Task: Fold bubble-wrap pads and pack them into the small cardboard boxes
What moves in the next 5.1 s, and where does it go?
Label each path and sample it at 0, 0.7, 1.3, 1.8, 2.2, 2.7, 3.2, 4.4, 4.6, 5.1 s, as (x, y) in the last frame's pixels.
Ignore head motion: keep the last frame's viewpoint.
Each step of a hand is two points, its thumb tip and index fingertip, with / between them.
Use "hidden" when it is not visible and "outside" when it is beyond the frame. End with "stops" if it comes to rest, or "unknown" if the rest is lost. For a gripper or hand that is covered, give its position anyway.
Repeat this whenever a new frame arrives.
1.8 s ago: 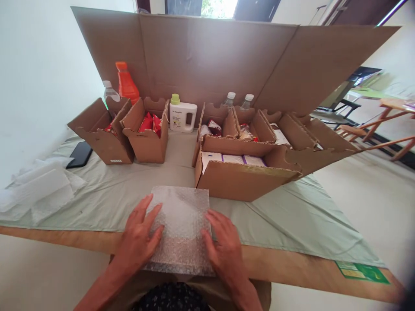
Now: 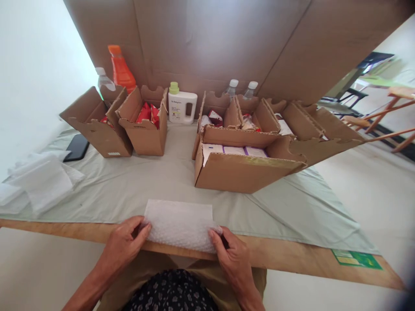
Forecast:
square bubble-wrap sheet: (180, 225) (178, 228) (172, 216) (174, 209) (175, 205) (176, 208) (174, 212) (190, 232) (194, 237) (161, 212)
left hand: (149, 224)/(147, 232) (144, 218)/(142, 222) (156, 241)/(167, 228) (156, 234)/(166, 229) (162, 219)/(165, 210) (162, 234)/(166, 220) (164, 212)/(167, 204) unknown
right hand: (211, 230)/(208, 233) (205, 221)/(205, 223) (193, 236)/(187, 216) (198, 246)/(199, 219) (190, 220)/(189, 208) (185, 227)/(175, 224) (184, 230)/(175, 218) unknown

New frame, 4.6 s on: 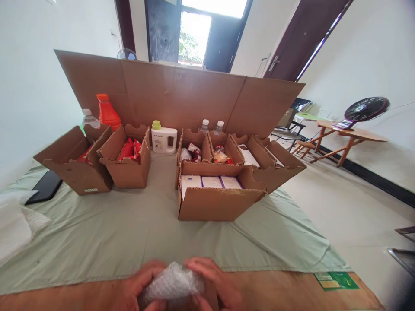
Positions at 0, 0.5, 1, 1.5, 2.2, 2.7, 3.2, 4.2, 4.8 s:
square bubble-wrap sheet: (173, 283) (138, 256) (147, 249) (167, 266) (168, 264) (166, 264) (175, 262) (218, 184) (216, 186)
left hand: (163, 297)/(172, 276) (96, 284)/(108, 251) (127, 258)/(125, 237) (132, 249)/(134, 230) (131, 262)/(135, 252) (132, 264)/(129, 263) (132, 271)/(129, 258) (190, 186)/(188, 193) (189, 185)/(193, 189)
right hand: (199, 289)/(188, 268) (178, 286)/(166, 273) (167, 236)/(163, 230) (212, 269)/(214, 256) (209, 259)/(210, 252) (198, 258)/(198, 261) (207, 269)/(208, 243) (243, 189)/(256, 197) (243, 192)/(237, 196)

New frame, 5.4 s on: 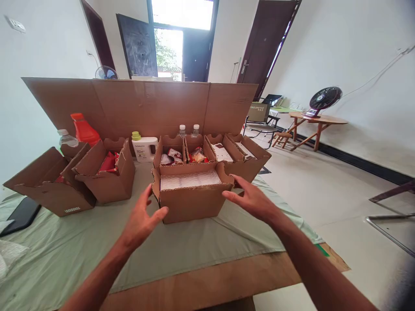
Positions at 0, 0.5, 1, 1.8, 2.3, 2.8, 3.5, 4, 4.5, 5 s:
square bubble-wrap sheet: (190, 181) (180, 184) (119, 223) (134, 187) (139, 154) stops
cardboard box with white-and-purple packs: (191, 195) (182, 190) (117, 233) (131, 197) (133, 160) stops
cardboard box with red snack bags: (107, 172) (107, 172) (107, 172) (107, 172) (107, 172) (107, 172) (111, 219) (140, 226) (162, 194) (159, 193)
left hand: (164, 202)/(155, 184) (140, 219)/(121, 188) (98, 277)/(64, 257) (152, 248)/(136, 225) (163, 230)/(163, 214) (146, 269)/(155, 254) (80, 275)/(53, 262) (103, 262)/(90, 244) (135, 235)/(121, 219) (140, 234)/(122, 215)
right hand: (223, 188)/(224, 176) (219, 203)/(230, 173) (161, 211)/(164, 188) (167, 195)/(159, 193) (169, 191)/(162, 195) (132, 196)/(131, 188) (144, 216)/(143, 217) (168, 251)/(173, 228) (186, 222)/(188, 209) (184, 225)/(187, 210)

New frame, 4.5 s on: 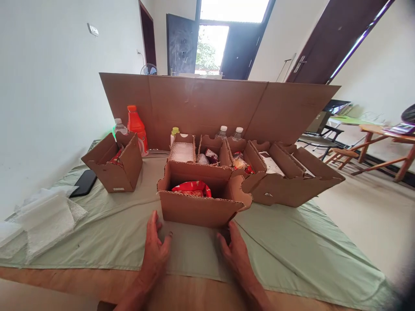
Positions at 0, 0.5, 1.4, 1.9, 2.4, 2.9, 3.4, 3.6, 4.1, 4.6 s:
narrow bubble-wrap strip: hidden hidden hidden (8, 222) (86, 236) (197, 276) (188, 300) (188, 296) (187, 291) (184, 269)
left hand: (169, 231)/(157, 211) (172, 231)/(158, 208) (31, 226)/(39, 215) (33, 208)/(35, 208) (42, 240)/(48, 235) (140, 270)/(150, 242) (159, 238)/(169, 228) (180, 237)/(187, 230) outside (173, 300)/(180, 281)

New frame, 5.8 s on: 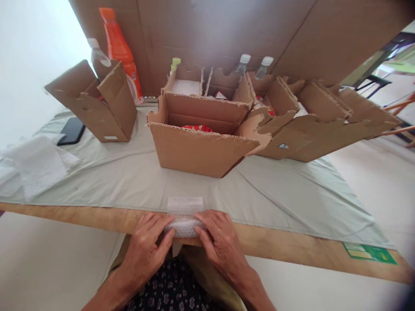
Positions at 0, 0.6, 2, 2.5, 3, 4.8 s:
cardboard box with red snack bags: (203, 138) (203, 138) (203, 138) (203, 138) (206, 142) (139, 130)
narrow bubble-wrap strip: (185, 219) (180, 216) hidden (229, 128) (232, 135) (151, 140)
left hand: (171, 227)/(177, 219) (174, 238)/(178, 221) (212, 198)/(211, 205) (193, 188)/(205, 190) (177, 159)/(168, 140) (120, 149)/(130, 153)

